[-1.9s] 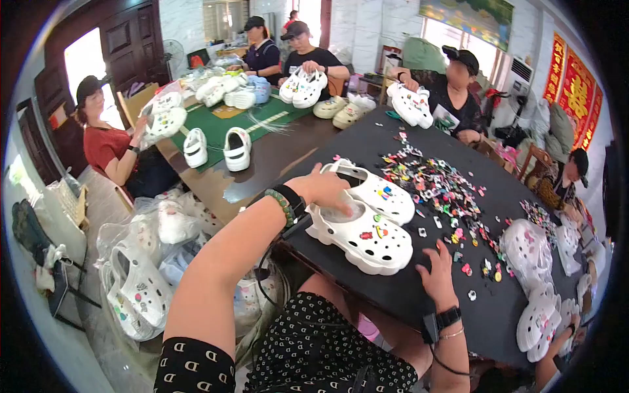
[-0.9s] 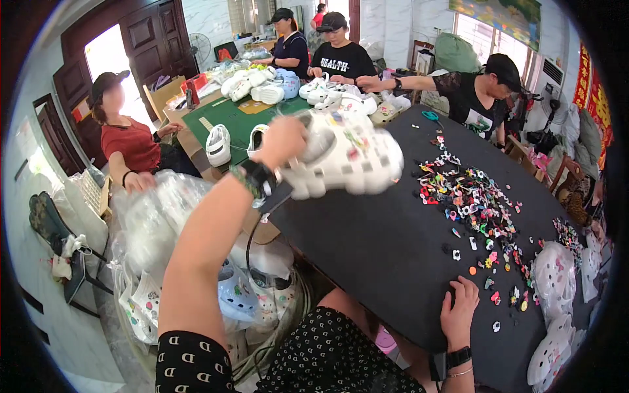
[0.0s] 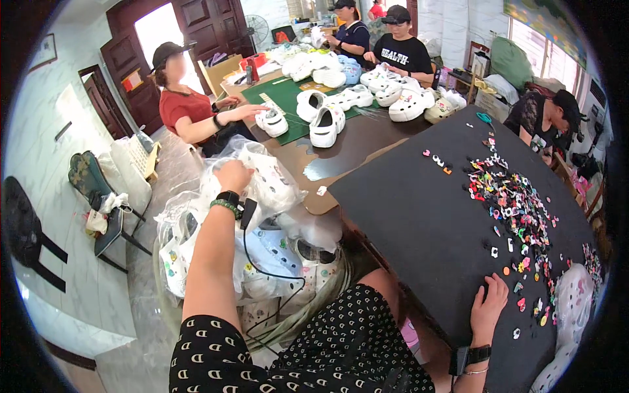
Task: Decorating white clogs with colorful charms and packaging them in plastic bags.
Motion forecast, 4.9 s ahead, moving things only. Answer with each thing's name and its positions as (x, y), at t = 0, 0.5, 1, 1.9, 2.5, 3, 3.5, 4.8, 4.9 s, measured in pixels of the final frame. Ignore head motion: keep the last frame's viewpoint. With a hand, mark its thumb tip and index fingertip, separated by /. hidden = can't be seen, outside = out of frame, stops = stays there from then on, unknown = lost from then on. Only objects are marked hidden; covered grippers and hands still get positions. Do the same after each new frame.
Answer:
white clog with pineapple charm: (241, 189) (271, 182) (445, 267) (449, 251) stops
white clog with pink charms: (272, 179) (308, 155) (486, 241) (487, 231) stops
clear plastic bag: (258, 182) (289, 162) (461, 246) (457, 236) (457, 236) (448, 235) (455, 243) (462, 231) (462, 231)
bagged pair of white clogs: (182, 246) (182, 246) (182, 246) (182, 246) (183, 235) (225, 208) (257, 188) (384, 369) (381, 384)
left hand: (252, 174)/(238, 173) (255, 121)/(255, 128) (462, 205)/(460, 205) (218, 201)/(207, 190) (227, 186)/(223, 183) (227, 181)/(227, 180) (217, 151)/(216, 152) (502, 390)/(537, 376) outside/(530, 386)
right hand: (483, 291)/(489, 281) (480, 289)/(486, 278) (483, 293)/(490, 281) (488, 297)/(496, 280) (489, 301)/(498, 282) (479, 298)/(486, 285) (481, 298)/(488, 289) outside/(303, 370) outside/(328, 363)

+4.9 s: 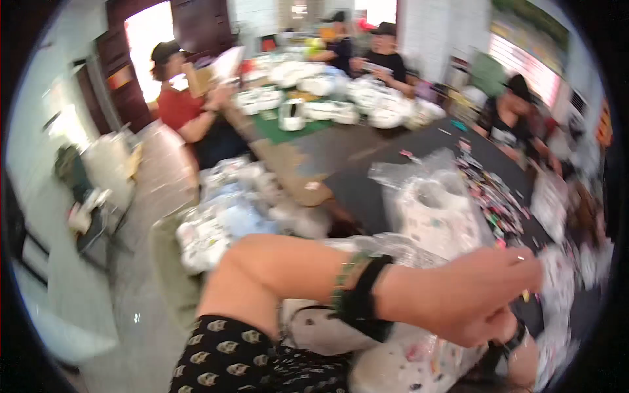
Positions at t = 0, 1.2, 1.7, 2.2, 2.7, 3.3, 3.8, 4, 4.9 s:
white clog with pineapple charm: (432, 216) (432, 216) (410, 231) (419, 238) (409, 252) (406, 255) (377, 228) (385, 217) (407, 223)
white clog with pink charms: (464, 203) (464, 203) (448, 214) (452, 216) (435, 213) (436, 218) (394, 181) (385, 174) (392, 184)
clear plastic bag: (434, 198) (434, 198) (433, 224) (439, 231) (422, 230) (416, 232) (481, 251) (553, 256) (421, 285)
bagged pair of white clogs: (393, 329) (569, 288) (576, 288) (570, 284) stops
left hand: (500, 312)/(526, 290) (355, 159)/(362, 150) (393, 186)/(387, 168) (410, 184)/(407, 189) (373, 196)/(382, 190) (395, 211)/(401, 201) (359, 191)/(363, 179) (355, 191)/(354, 179) (429, 275)/(432, 253)
right hand: (379, 369)/(362, 277) (585, 283)/(586, 284) (566, 275)/(579, 265) (458, 265)/(443, 280) (452, 271)/(451, 275) (451, 268)/(451, 273) (554, 284)/(552, 272) unknown

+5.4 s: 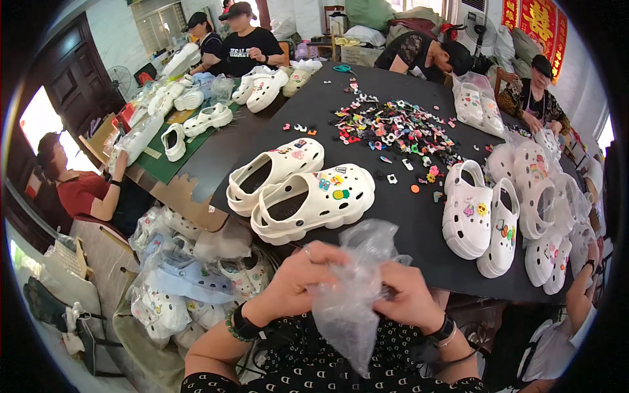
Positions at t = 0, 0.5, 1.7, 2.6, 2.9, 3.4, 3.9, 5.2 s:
white clog with pink charms: (277, 171) (277, 171) (277, 171) (285, 162) (285, 164) (286, 162) (276, 173) (276, 173)
clear plastic bag: (356, 285) (347, 257) (340, 241) (256, 170) (256, 170) (259, 168) (254, 176) (254, 176)
left hand: (329, 292)/(341, 284) (337, 270)/(329, 237) (335, 260)/(338, 237) (252, 176)/(252, 176) (253, 184)/(253, 182) (260, 181)/(264, 173) (303, 187)/(295, 196) (328, 204)/(337, 198)
right hand: (370, 301)/(368, 281) (343, 305)/(345, 298) (340, 288)/(326, 268) (389, 250)/(383, 244) (385, 252)/(382, 245) (383, 251)/(381, 243) (382, 248)/(380, 242) (388, 181)/(388, 175)

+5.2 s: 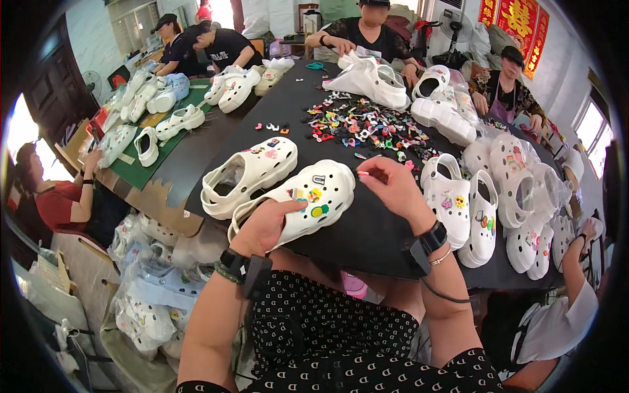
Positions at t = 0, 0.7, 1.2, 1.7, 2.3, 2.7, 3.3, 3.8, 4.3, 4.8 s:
small pink and green charm: (363, 174) (342, 191) (329, 203) (329, 203) (332, 207) (330, 204) (336, 207) (330, 208) (341, 202) (330, 206)
left hand: (305, 204)/(313, 197) (303, 201)/(314, 194) (303, 201)/(314, 194) (306, 204)/(315, 196) (316, 213)/(319, 196) stops
right hand: (365, 177)/(365, 172) (345, 194)/(345, 187) (332, 206)/(334, 200) (337, 199)/(337, 164) (337, 206)/(333, 164) (337, 206)/(333, 198) (339, 206)/(350, 161) (336, 211)/(337, 199) (349, 205)/(352, 199) (339, 208)/(339, 194)

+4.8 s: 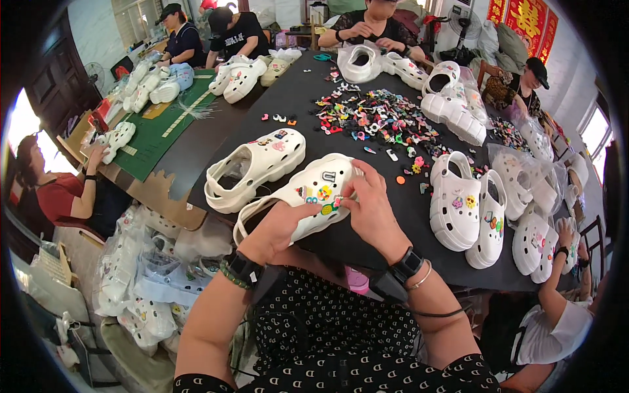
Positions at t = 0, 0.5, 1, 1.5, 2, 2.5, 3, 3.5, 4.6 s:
white clog with pineapple charm: (307, 198) (303, 201) (302, 196) (295, 200) (289, 207) (183, 136) (147, 161) stops
white clog with pink charms: (255, 167) (255, 167) (255, 167) (255, 167) (261, 161) (168, 120) (177, 139) stops
pair of white clogs with sun and heart charms: (468, 209) (468, 209) (468, 209) (468, 209) (468, 209) (468, 209) (468, 209) (468, 209) (315, 139)
small pink and green charm: (339, 201) (338, 204) (334, 199) (373, 226) hidden hidden hidden hidden hidden
left hand: (322, 209)/(324, 189) (324, 215)/(325, 194) (321, 204)/(323, 187) (275, 206)/(263, 195) (241, 198)/(234, 189) (151, 142)/(150, 147) (253, 103)/(253, 98) (468, 206)/(486, 174) (317, 115)/(304, 114)
right hand: (347, 204)/(349, 190) (346, 202)/(344, 154) (343, 200)/(342, 168) (377, 210)/(381, 198) (371, 223)/(370, 217) (370, 223)/(370, 219) (363, 223)/(363, 217) (354, 220)/(354, 213) (365, 223)/(364, 218)

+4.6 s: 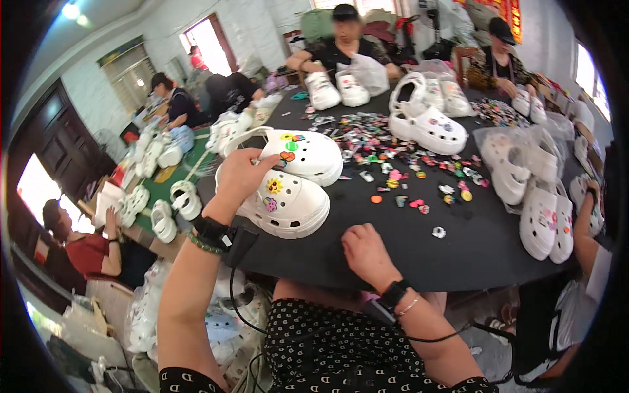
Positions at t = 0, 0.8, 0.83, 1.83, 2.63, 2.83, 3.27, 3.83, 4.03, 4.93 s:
pair of white clogs with sun and heart charms: (283, 181) (260, 217) stops
small pink and green charm: hidden (356, 239) (358, 241) (263, 226) stops
left hand: (276, 161)/(268, 161) (253, 197)/(251, 198) (253, 197)/(251, 198) (254, 199)/(256, 199) (256, 201)/(257, 200) (256, 201)/(257, 200) (257, 199)/(258, 198) (260, 202)/(257, 201) (256, 201)/(251, 199) (254, 203)/(252, 202)
right hand: (348, 246)/(346, 242) (359, 250)/(362, 233) (359, 249)/(362, 233) (277, 228)/(276, 222) (280, 227)/(279, 220) (283, 226)/(273, 206) (285, 227)/(267, 188) (365, 201)/(366, 188) (399, 187)/(399, 182) (387, 188)/(391, 182)

